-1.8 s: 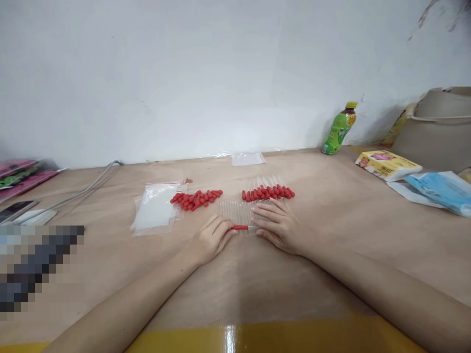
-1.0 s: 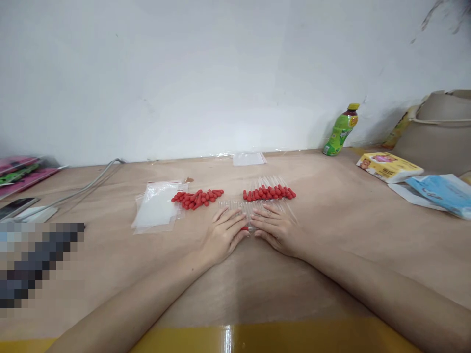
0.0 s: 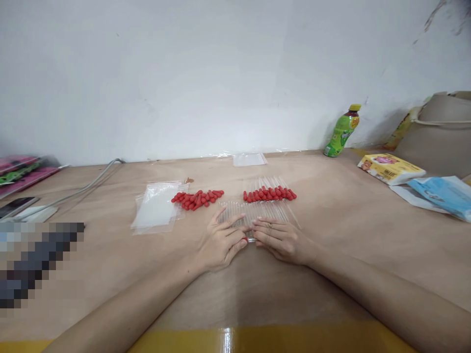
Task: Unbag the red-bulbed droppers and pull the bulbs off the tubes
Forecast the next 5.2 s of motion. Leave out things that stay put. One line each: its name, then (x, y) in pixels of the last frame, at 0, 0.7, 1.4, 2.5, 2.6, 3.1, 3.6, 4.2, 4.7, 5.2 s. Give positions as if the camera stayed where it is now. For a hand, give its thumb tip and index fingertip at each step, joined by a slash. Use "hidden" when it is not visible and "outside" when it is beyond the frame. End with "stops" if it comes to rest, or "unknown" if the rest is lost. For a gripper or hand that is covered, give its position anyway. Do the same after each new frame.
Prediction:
red rubber dropper bulb: (239, 234) (230, 232) (189, 186) hidden hidden hidden hidden hidden hidden hidden
clear glass dropper tube: (254, 240) (263, 230) (278, 207) hidden hidden hidden hidden hidden hidden hidden
red rubber dropper bulb: (245, 196) (245, 196) (245, 196) (245, 196) (245, 196) (246, 197) (246, 192) (241, 223) (242, 229) (247, 232)
clear glass dropper tube: hidden hidden hidden hidden hidden hidden (252, 183) (263, 221) (259, 229) (256, 232)
left hand: (245, 239)/(248, 243) (230, 234)/(235, 235) (197, 189)/(192, 189) (255, 239)/(253, 215) (252, 236)/(252, 215) (255, 204)/(249, 198) (252, 192)/(247, 196) (233, 225)/(234, 223) (246, 236)/(248, 223) (248, 234)/(252, 232)
right hand: (259, 243)/(253, 237) (276, 234)/(263, 229) (280, 211)/(273, 205) (265, 221)/(266, 210) (264, 225)/(265, 211) (274, 215)/(273, 210) (278, 211)/(276, 209) (267, 229)/(260, 212) (262, 231)/(256, 226) (257, 234)/(249, 228)

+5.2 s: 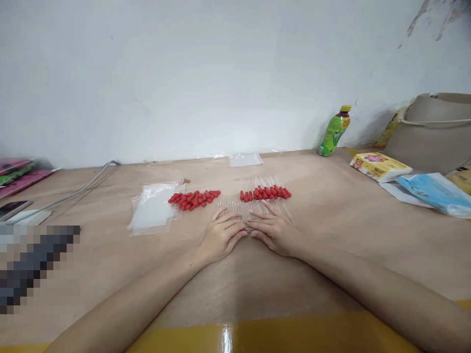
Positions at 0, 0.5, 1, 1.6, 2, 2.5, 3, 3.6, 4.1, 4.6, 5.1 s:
red rubber dropper bulb: (244, 230) (244, 235) (241, 237) (188, 186) (189, 195) hidden hidden hidden hidden hidden hidden
clear glass dropper tube: (252, 230) (252, 236) (252, 238) (281, 196) (285, 203) (281, 211) hidden hidden hidden hidden hidden
red rubber dropper bulb: (242, 196) (242, 196) (242, 196) (242, 196) (242, 196) (242, 196) (242, 196) (245, 193) (233, 215) (238, 227) hidden
clear glass dropper tube: hidden hidden hidden hidden hidden hidden hidden hidden (253, 210) (254, 227) (248, 232)
left hand: (245, 232)/(248, 230) (244, 237)/(249, 236) (239, 238)/(244, 238) (190, 187)/(192, 181) (199, 193)/(195, 187) (225, 223)/(227, 217) (231, 218)/(231, 213) (255, 193)/(248, 195) (230, 218)/(229, 215) (235, 231)/(236, 224) (242, 234)/(246, 231)
right hand: (254, 233)/(245, 227) (255, 239)/(247, 234) (263, 239)/(251, 234) (288, 204)/(280, 195) (292, 206)/(285, 200) (283, 209)/(279, 206) (274, 217)/(276, 208) (272, 217)/(270, 219) (269, 223)/(263, 205) (257, 228)/(250, 224) (250, 235)/(242, 226)

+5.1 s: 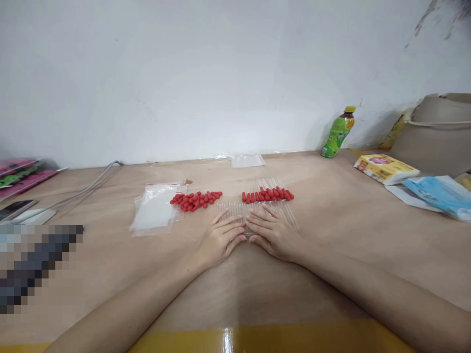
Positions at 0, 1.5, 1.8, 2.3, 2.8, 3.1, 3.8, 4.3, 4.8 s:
red rubber dropper bulb: hidden (183, 185) (182, 194) (178, 197) hidden hidden hidden hidden hidden
clear glass dropper tube: (250, 234) (269, 215) (262, 224) hidden hidden hidden hidden hidden hidden
red rubber dropper bulb: (244, 196) (244, 196) (244, 196) (244, 196) (244, 198) (245, 197) (229, 222) (236, 229) (238, 235)
clear glass dropper tube: hidden hidden hidden hidden hidden hidden (248, 220) (251, 228) (249, 235)
left hand: (244, 236)/(248, 233) (184, 188)/(180, 178) (189, 194)/(184, 189) (186, 190)/(184, 191) (244, 193)/(236, 197) (246, 191)/(238, 195) (230, 225)/(227, 226) (240, 233)/(241, 225) (241, 237)/(243, 233)
right hand: (252, 237)/(245, 227) (269, 214)/(265, 215) (260, 227)/(257, 220) (257, 232)/(256, 219) (260, 240)/(256, 219) (257, 235)/(254, 217) (257, 233)/(252, 213) (258, 228)/(254, 228) (257, 236)/(249, 234)

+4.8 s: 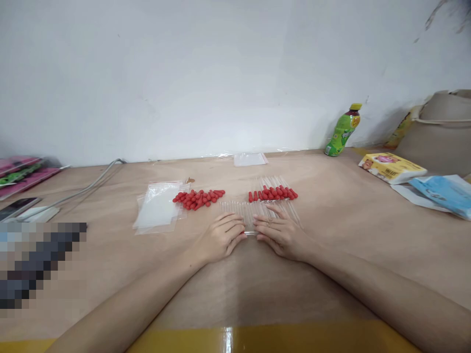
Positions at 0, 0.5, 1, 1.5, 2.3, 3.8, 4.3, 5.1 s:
red rubber dropper bulb: (242, 233) (242, 235) (221, 217) (186, 182) hidden hidden hidden hidden
clear glass dropper tube: (253, 233) (254, 235) (272, 206) (278, 211) hidden hidden hidden hidden
red rubber dropper bulb: (250, 196) (250, 196) (250, 196) (250, 196) (250, 196) (234, 218) (243, 227) (250, 229)
clear glass dropper tube: hidden hidden hidden hidden hidden (255, 212) (260, 227) (256, 229)
left hand: (245, 236)/(247, 232) (242, 236)/(245, 234) (221, 216)/(224, 214) (188, 186)/(185, 176) (214, 191)/(207, 191) (231, 219)/(229, 218) (239, 231)/(240, 224) (250, 233)/(254, 230)
right hand: (261, 235)/(253, 233) (263, 238)/(255, 234) (279, 212)/(273, 205) (276, 209)/(271, 206) (264, 226)/(266, 211) (271, 222)/(269, 201) (262, 230)/(259, 225) (259, 235)/(254, 232)

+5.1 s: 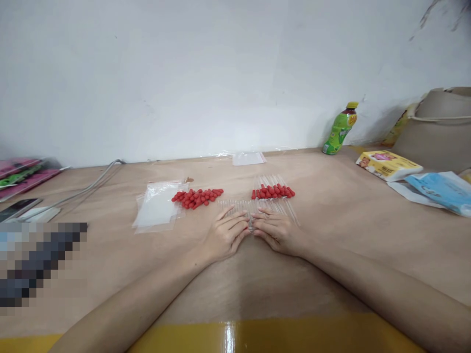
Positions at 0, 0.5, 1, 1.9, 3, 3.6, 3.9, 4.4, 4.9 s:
red rubber dropper bulb: (247, 227) (246, 234) (243, 239) (220, 192) hidden hidden hidden hidden hidden
clear glass dropper tube: (253, 227) (254, 234) (255, 239) (291, 207) (292, 202) hidden hidden hidden hidden
red rubber dropper bulb: (254, 194) (254, 194) (254, 194) (254, 194) (254, 194) (245, 189) (234, 223) (240, 230) (243, 235)
clear glass dropper tube: hidden hidden hidden hidden hidden (249, 182) (254, 218) (257, 230) (251, 234)
left hand: (247, 231)/(251, 228) (245, 237)/(250, 234) (240, 239)/(247, 237) (216, 187)/(220, 191) (252, 192)/(246, 198) (242, 191)/(239, 197) (229, 223)/(225, 228) (239, 234)/(240, 225) (246, 238)/(248, 232)
right hand: (256, 233)/(251, 230) (259, 238)/(254, 233) (267, 238)/(257, 235) (294, 208)/(290, 205) (291, 198)/(295, 210) (287, 202)/(284, 201) (270, 226)/(267, 204) (259, 232)/(254, 227) (255, 236)/(248, 231)

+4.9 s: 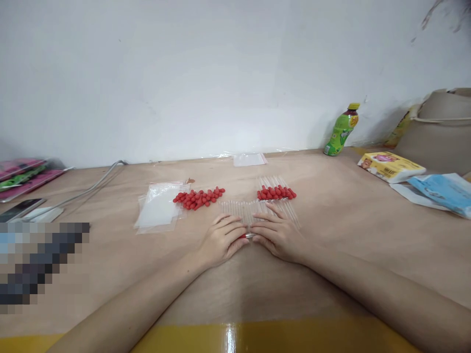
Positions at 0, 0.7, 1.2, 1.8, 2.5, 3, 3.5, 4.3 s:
red rubber dropper bulb: (244, 236) (243, 241) (240, 243) (227, 227) (192, 193) (181, 191) (174, 189) hidden
clear glass dropper tube: (252, 235) (253, 241) (253, 243) (262, 214) (253, 217) hidden hidden hidden
left hand: (247, 239)/(249, 233) (244, 242)/(250, 242) (242, 245)/(245, 246) (227, 229)/(232, 225) (195, 198)/(194, 188) (185, 195)/(179, 189) (179, 188)/(175, 187) (205, 183)/(203, 188)
right hand: (256, 237)/(249, 232) (258, 243)/(249, 238) (262, 247)/(252, 241) (269, 220)/(263, 214) (252, 218)/(251, 216) (243, 232)/(248, 217) (263, 223)/(261, 214) (265, 227)/(263, 218)

